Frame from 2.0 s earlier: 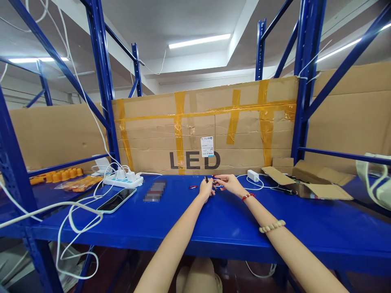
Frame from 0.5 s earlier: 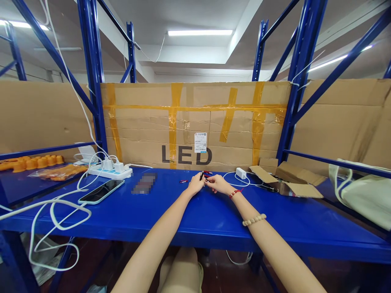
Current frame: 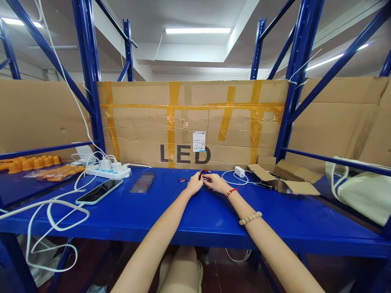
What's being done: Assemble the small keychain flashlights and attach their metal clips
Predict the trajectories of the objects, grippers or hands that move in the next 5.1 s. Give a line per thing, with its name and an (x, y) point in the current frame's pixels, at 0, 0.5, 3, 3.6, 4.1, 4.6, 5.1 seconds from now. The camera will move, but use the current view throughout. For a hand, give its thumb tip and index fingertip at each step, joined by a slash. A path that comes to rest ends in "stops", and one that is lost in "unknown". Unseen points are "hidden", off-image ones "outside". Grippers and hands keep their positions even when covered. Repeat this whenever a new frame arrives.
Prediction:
small black keychain flashlight: (200, 176) (200, 176) (196, 173) (195, 172) stops
right hand: (202, 182)/(201, 181) (202, 186)/(202, 186) (199, 185)/(199, 186) (198, 182)/(198, 185) (199, 181)/(199, 183) (199, 179)/(198, 180) (199, 175)/(198, 175)

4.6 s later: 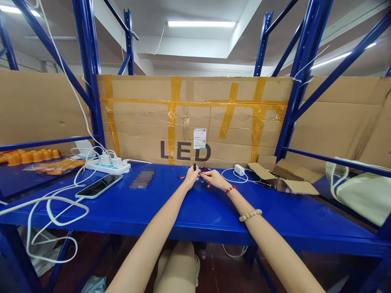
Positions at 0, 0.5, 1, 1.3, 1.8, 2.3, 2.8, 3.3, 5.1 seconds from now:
small black keychain flashlight: (194, 167) (194, 166) (194, 166) (199, 168) (194, 166) (194, 166) (197, 170) (198, 174) hidden
right hand: (199, 176)/(198, 177) (199, 172)/(198, 172) (203, 168)/(202, 169) (204, 168)/(203, 168) (204, 173)/(204, 172) (205, 168)/(205, 168) (208, 168)/(208, 169) (202, 171)/(202, 173) (208, 171)/(207, 172)

